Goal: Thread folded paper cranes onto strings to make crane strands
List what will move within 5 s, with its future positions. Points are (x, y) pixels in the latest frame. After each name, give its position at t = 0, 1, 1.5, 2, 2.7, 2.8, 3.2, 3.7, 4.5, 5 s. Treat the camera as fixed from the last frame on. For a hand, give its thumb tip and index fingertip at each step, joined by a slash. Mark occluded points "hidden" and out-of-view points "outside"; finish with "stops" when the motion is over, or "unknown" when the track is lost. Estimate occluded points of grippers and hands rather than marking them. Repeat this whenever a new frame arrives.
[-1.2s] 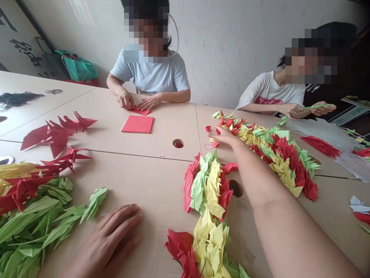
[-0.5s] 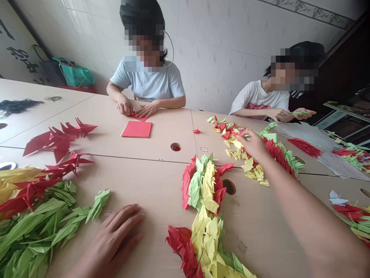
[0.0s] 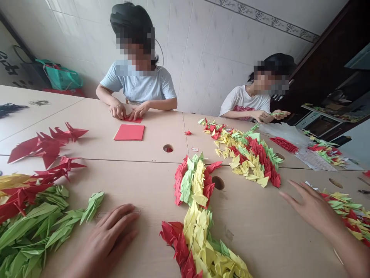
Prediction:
bundle of red, yellow and green crane strands: (198, 212) (198, 212) (198, 212) (198, 212) (198, 212) (198, 212) (198, 212) (198, 212) (208, 199) (227, 179)
yellow paper crane: hidden hidden hidden (193, 143) (231, 148) (262, 169) (280, 191) (305, 221) stops
left hand: (135, 233)/(138, 215) (130, 243)/(136, 218) unknown
right hand: (271, 185)/(271, 174) (210, 136)/(213, 131) (198, 133)/(200, 134) (187, 133)/(188, 128) (224, 148)/(225, 148) (251, 168)/(252, 166) (280, 222)/(283, 201) outside/(190, 276) (213, 237)/(212, 211) (231, 205)/(231, 189)

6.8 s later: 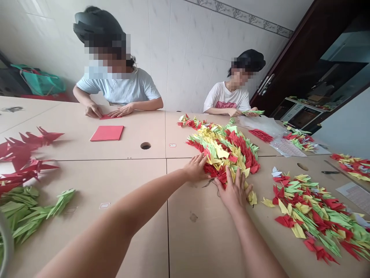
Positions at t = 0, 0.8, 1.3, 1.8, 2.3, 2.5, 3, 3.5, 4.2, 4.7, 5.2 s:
left hand: (212, 178)/(208, 157) outside/(118, 236) outside/(109, 261) outside outside outside outside outside outside outside outside
right hand: (217, 178)/(226, 166) (210, 164)/(218, 155) (189, 248)/(197, 222) (188, 256)/(199, 225) (190, 257)/(198, 226) (188, 264)/(197, 230) (188, 261)/(197, 229) (189, 254)/(196, 229) (188, 251)/(196, 227) stops

